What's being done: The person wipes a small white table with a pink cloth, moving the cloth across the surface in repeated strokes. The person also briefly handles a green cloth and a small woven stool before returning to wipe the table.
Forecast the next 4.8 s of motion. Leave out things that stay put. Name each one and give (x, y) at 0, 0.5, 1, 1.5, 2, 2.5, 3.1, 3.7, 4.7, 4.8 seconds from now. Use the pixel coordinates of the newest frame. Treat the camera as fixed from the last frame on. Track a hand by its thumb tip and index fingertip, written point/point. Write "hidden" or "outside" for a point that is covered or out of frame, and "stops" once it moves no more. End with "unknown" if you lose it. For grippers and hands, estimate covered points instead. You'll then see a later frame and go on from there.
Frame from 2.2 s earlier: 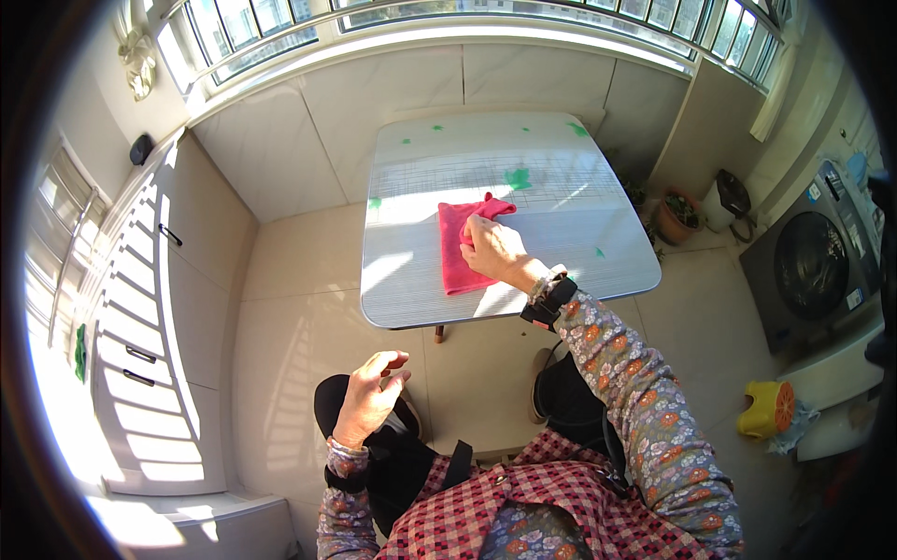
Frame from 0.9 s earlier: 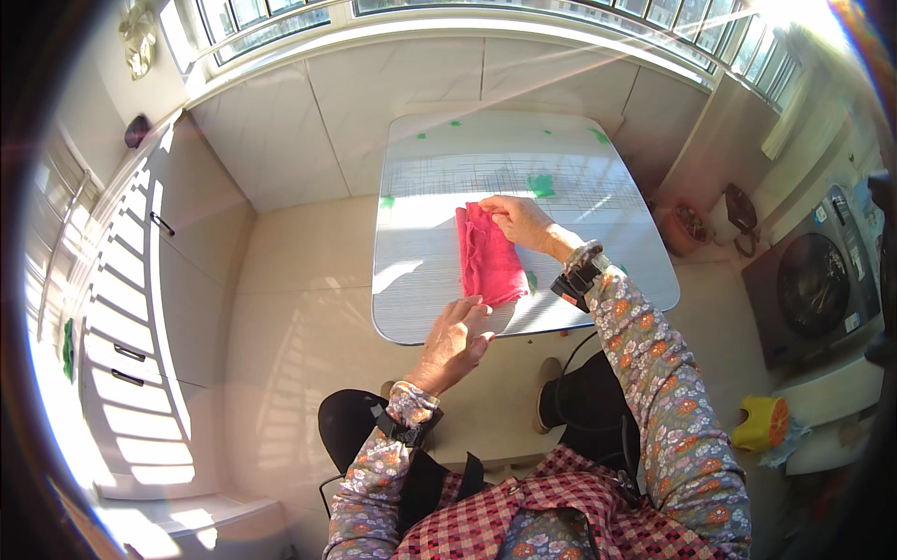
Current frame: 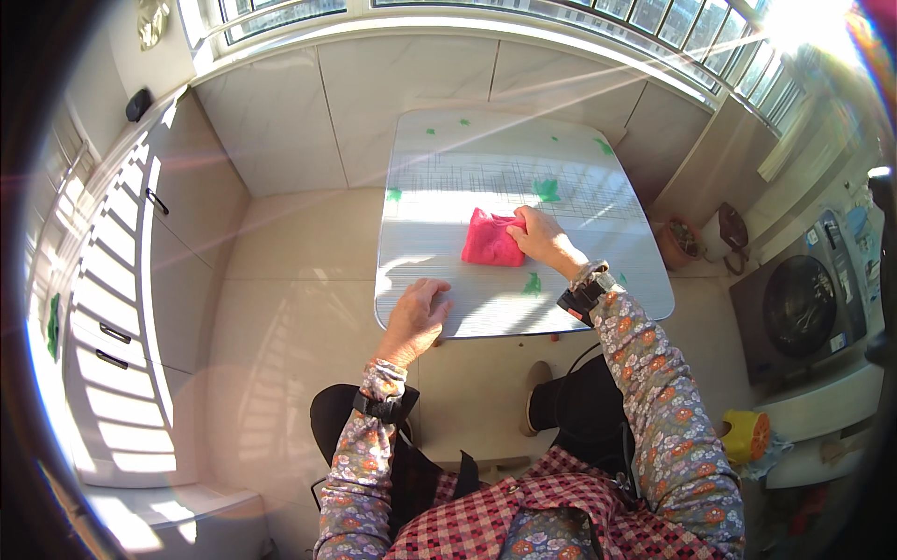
pink cloth: (493, 239) (486, 230) (601, 234) (428, 289) (648, 262) (431, 307) (646, 282) (449, 300) (433, 243) (503, 217)
left hand: (449, 305)/(445, 290) (461, 323)/(456, 306) (481, 346)/(480, 330) (423, 309)/(425, 298) (432, 315)/(435, 305) (425, 313)/(427, 301) (431, 312)/(434, 304) (427, 313)/(430, 303) (437, 317)/(441, 309) (438, 319)/(442, 311)
right hand: (513, 225)/(518, 215) (490, 252)/(484, 222) (594, 245)/(597, 224) (441, 317)/(428, 293) (641, 270)/(650, 253) (440, 334)/(430, 306) (640, 291)/(648, 272) (463, 318)/(453, 293) (449, 258)/(438, 240) (512, 230)/(504, 215)

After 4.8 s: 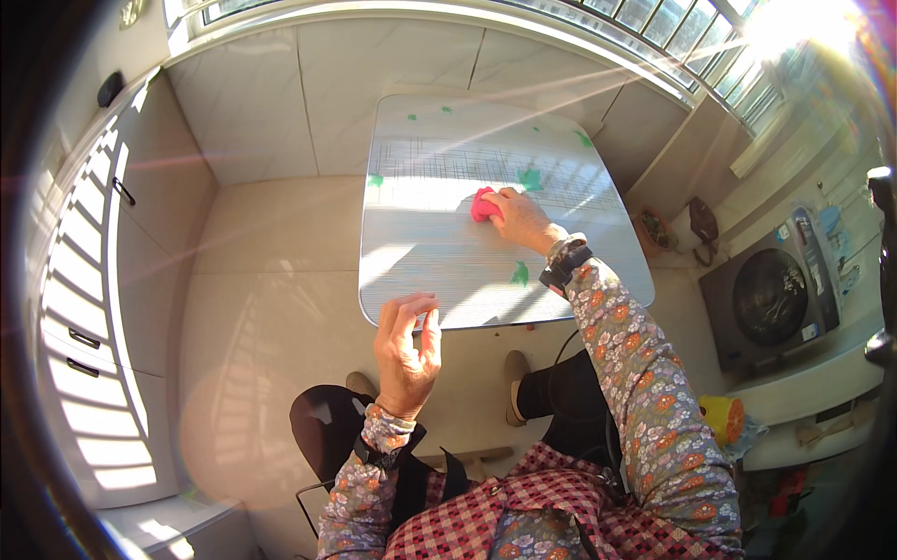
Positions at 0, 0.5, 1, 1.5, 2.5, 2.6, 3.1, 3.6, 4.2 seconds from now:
pink cloth: (485, 206) (489, 196) (480, 177) (530, 168) (568, 173) (570, 172) (418, 155) (532, 144) (397, 135)
left hand: (429, 312)/(434, 303) (441, 318)/(443, 308) (436, 316)/(440, 307) (431, 310)/(433, 296) (431, 295)/(431, 284) (432, 290)/(432, 281) (445, 290)/(447, 276) (447, 294)/(450, 279) (452, 292)/(454, 277)
right hand: (494, 219)/(486, 203) (493, 208)/(490, 193) (489, 187)/(484, 173) (533, 175)/(534, 167) (567, 174)/(567, 168) (568, 173)/(569, 168) (434, 160)/(429, 154) (533, 149)/(533, 140) (414, 142)/(406, 132)

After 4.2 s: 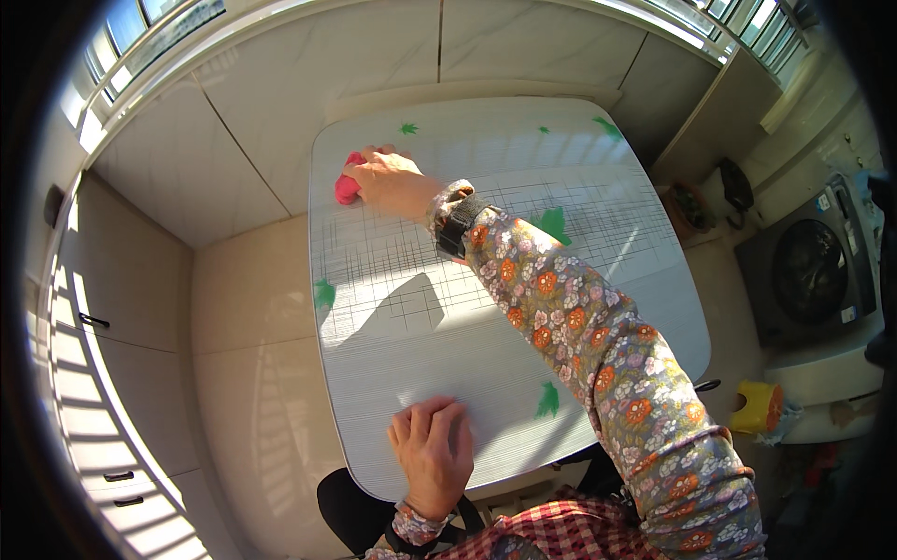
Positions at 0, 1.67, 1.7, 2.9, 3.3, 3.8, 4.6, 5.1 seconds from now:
pink cloth: (349, 182) (414, 100) (430, 97) (347, 223) (387, 371) (513, 233) (525, 389) (613, 336)
left hand: (461, 424)/(459, 411) (470, 424)/(466, 403) (470, 424)/(466, 403) (437, 433)/(430, 418) (440, 455)/(430, 442) (429, 487)/(415, 482) (412, 458)/(400, 449) (422, 457)/(414, 446)
right hand: (375, 186)/(361, 173) (422, 103)/(419, 97) (439, 100)/(435, 94) (374, 236)/(359, 219) (413, 386)/(379, 377) (522, 250)/(512, 225) (546, 402)/(533, 386) (616, 353)/(617, 328)

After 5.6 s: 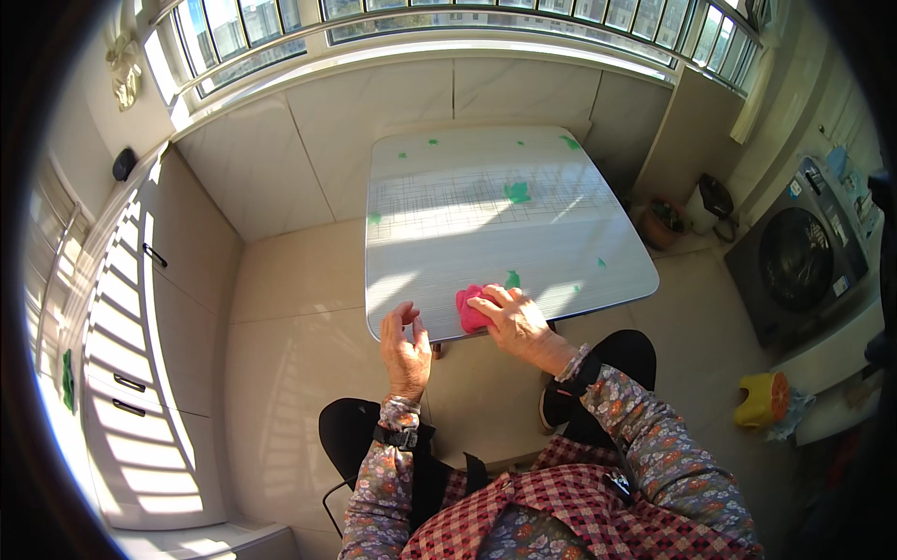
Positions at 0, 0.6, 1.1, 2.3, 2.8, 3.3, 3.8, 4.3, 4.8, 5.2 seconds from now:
pink cloth: (474, 308) (555, 248) (431, 283) (441, 326) (379, 296) (529, 288) (387, 252) (566, 261) (382, 226) (544, 222)
left hand: (418, 322)/(410, 305) (427, 323)/(422, 304) (394, 318)/(387, 303) (444, 318)/(427, 297) (387, 288)/(371, 273) (530, 305)/(527, 275) (396, 252)/(384, 239) (558, 274)/(563, 248) (390, 222)/(377, 215) (542, 232)/(540, 210)
right hand: (493, 323)/(477, 301) (558, 260)/(556, 243) (451, 293)/(434, 274) (455, 323)/(435, 311) (505, 285)/(486, 287) (578, 245)/(562, 245) (582, 244)/(572, 242) (597, 242)/(590, 237) stops

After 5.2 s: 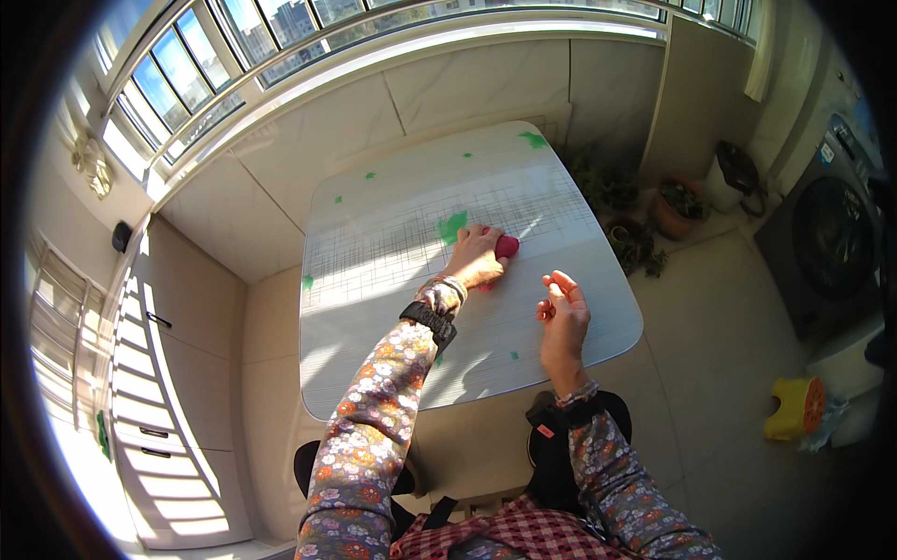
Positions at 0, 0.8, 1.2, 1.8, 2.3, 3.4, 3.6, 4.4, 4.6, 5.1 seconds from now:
pink cloth: (502, 252) (364, 241) (525, 245) (364, 207) (539, 221) (572, 240) (515, 230) (425, 315) (503, 347) (328, 385)
left hand: (498, 266)/(497, 237) (371, 239)/(357, 227) (520, 256)/(532, 229) (370, 199)/(359, 194) (531, 225)/(541, 203) (562, 244)/(578, 221) (506, 238)/(520, 215) (422, 332)/(418, 302) (495, 366)/(500, 330) (335, 392)/(321, 369)
right hand: (552, 286)/(551, 272) (546, 294)/(545, 278) (530, 288)/(530, 274) (525, 290)/(523, 279) (524, 290)/(524, 279) (528, 290)/(526, 280) (529, 290)/(526, 280) (532, 295)/(531, 283) (535, 290)/(533, 280) (520, 293)/(515, 289)

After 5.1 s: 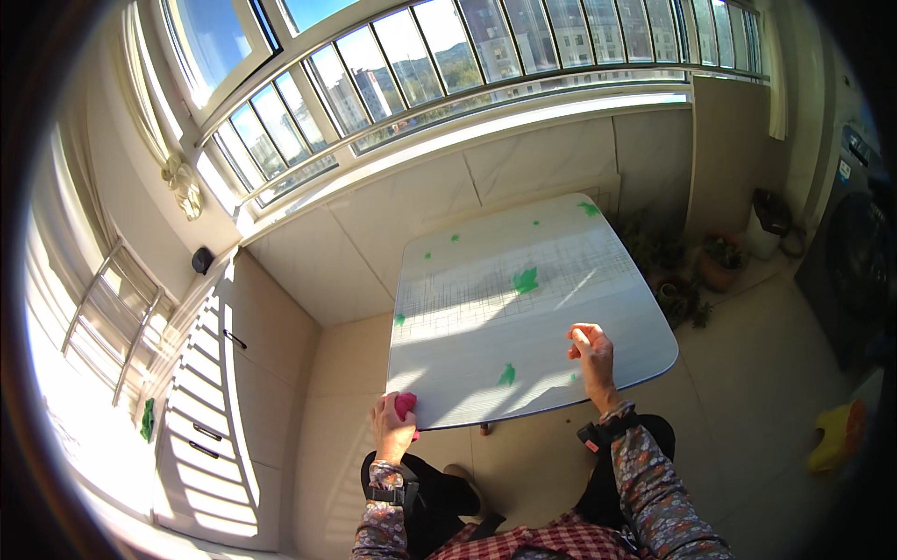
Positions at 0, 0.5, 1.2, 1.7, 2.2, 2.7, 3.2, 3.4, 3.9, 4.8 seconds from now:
pink cloth: (405, 407) (559, 390) (465, 414) (584, 397) (451, 420) (576, 400) (417, 426) (481, 419) (540, 406) (584, 380)
left hand: (411, 413)/(401, 393) (553, 405)/(555, 376) (469, 427)/(465, 404) (571, 412)/(582, 384) (451, 434)/(450, 407) (562, 415)/(574, 386) (418, 433)/(415, 410) (476, 430)/(478, 407) (532, 418)/(537, 391) (576, 392)/(581, 366)
right hand: (576, 331)/(573, 328) (581, 330)/(578, 328) (580, 330)/(578, 328) (612, 322)/(608, 321) stops

